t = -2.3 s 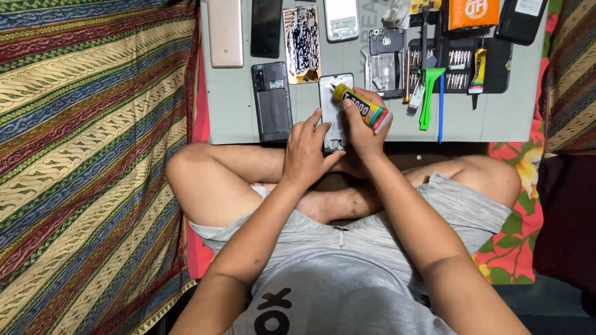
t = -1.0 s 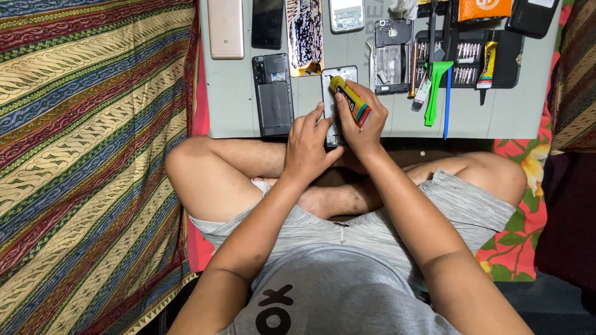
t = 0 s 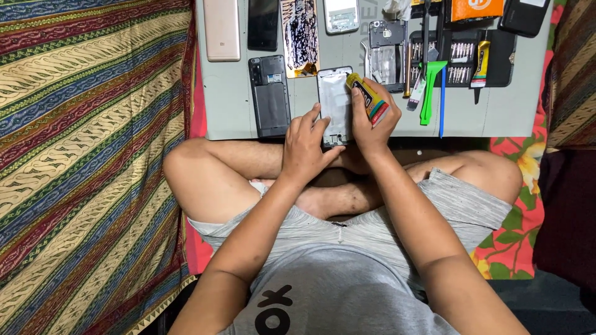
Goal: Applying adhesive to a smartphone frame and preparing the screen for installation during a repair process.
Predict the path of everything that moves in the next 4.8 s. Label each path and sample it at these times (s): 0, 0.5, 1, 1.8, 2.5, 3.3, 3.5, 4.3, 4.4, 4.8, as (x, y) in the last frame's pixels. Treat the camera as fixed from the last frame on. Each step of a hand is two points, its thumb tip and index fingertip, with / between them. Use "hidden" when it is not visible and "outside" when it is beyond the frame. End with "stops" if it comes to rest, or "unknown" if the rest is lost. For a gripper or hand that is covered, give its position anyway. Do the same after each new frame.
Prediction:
yellow T-7000 glue tube: (368, 99) (370, 99) (368, 100) (345, 102) (336, 105) (362, 101) (364, 101) (359, 109) (356, 109) (342, 110)
right hand: (354, 88)/(363, 80) (358, 88)/(367, 81) (356, 90)/(364, 83) (332, 96)/(341, 84) (325, 102)/(333, 89) (349, 95)/(359, 85) (352, 95)/(361, 85) (348, 102)/(356, 92) (345, 102)/(354, 92) (332, 105)/(340, 93)

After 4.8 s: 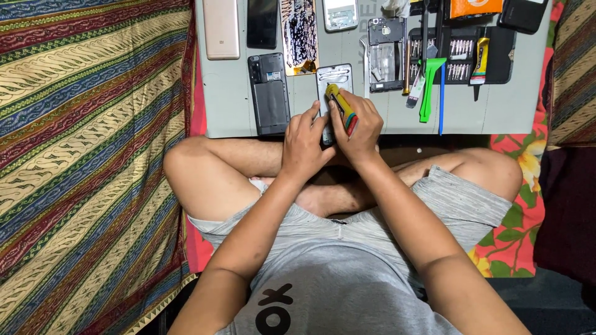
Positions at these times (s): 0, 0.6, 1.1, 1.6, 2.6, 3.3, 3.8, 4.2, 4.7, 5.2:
yellow T-7000 glue tube: (342, 108) (336, 111) (352, 110) (362, 112) (336, 117) (341, 121) (358, 118) (362, 121) (345, 126) (335, 127)
left hand: (332, 146)/(326, 118) (327, 144)/(323, 121) (334, 145)/(326, 119) (338, 144)/(325, 118) (330, 139)/(320, 125) (329, 139)/(320, 126) (334, 142)/(320, 127) (336, 143)/(319, 126) (330, 141)/(320, 127) (326, 130)/(320, 126)
right hand: (331, 103)/(339, 91) (326, 108)/(333, 95) (341, 105)/(350, 94) (350, 106)/(359, 96) (326, 114)/(333, 103) (331, 117)/(338, 106) (347, 112)/(356, 103) (351, 114)/(360, 106) (335, 121)/(344, 111) (325, 124)/(333, 113)

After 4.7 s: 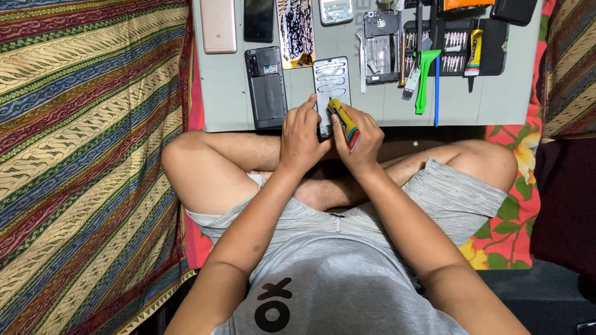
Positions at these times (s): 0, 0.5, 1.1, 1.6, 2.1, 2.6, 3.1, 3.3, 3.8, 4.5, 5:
yellow T-7000 glue tube: (344, 121) (333, 123) (362, 122) (362, 125) (341, 128) (347, 130) (364, 127) (356, 131) (335, 139) (360, 138) (335, 144)
right hand: (334, 116)/(342, 106) (323, 119)/(331, 108) (350, 116)/(360, 108) (350, 118)/(359, 110) (329, 123)/(338, 113) (337, 126)/(344, 116) (351, 121)/(360, 114) (344, 123)/(353, 116) (324, 135)/(331, 126) (348, 131)/(357, 123) (325, 140)/(331, 130)

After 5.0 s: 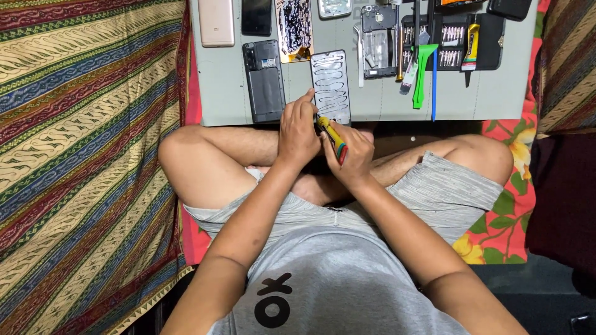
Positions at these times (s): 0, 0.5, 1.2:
yellow T-7000 glue tube: (333, 139) (359, 135) (339, 139)
left hand: (320, 131)/(316, 113) (333, 132)/(316, 112) (323, 131)/(314, 112)
right hand: (323, 135)/(329, 125) (346, 128)/(356, 121) (331, 136)/(339, 123)

